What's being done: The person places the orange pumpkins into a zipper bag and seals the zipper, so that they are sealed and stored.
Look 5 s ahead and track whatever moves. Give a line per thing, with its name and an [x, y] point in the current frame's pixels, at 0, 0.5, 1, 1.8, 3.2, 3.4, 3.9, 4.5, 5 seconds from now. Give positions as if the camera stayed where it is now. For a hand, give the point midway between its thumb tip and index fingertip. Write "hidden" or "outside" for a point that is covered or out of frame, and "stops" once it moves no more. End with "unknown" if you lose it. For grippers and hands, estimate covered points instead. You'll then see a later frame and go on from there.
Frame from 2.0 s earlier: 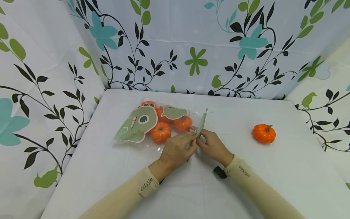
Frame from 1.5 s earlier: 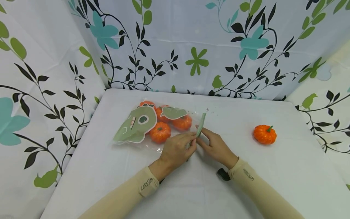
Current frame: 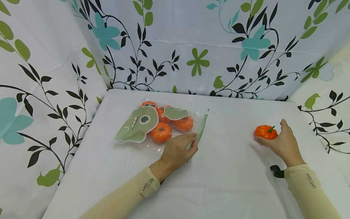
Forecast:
small orange pumpkin: [266, 133] [267, 135] [267, 135] [240, 137] [195, 137] [187, 134] [181, 134] [179, 135] [175, 132]
right hand: [266, 128] [266, 132] [265, 134] [240, 135] [190, 139] [188, 137] [186, 136] [191, 140] [188, 140]

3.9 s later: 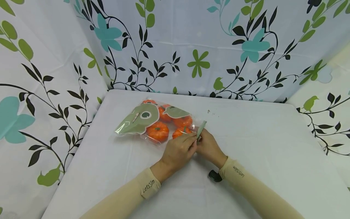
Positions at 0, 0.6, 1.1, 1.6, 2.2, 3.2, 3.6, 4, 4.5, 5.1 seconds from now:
small orange pumpkin: [182, 134] [180, 135] [176, 132] stops
left hand: [193, 139] [193, 139] [195, 139] [196, 142] [184, 141] [185, 159] [187, 155] stops
right hand: [186, 136] [192, 140] [188, 141] [198, 142] [207, 142] [188, 158] [190, 154] [191, 150] [191, 146] [193, 138]

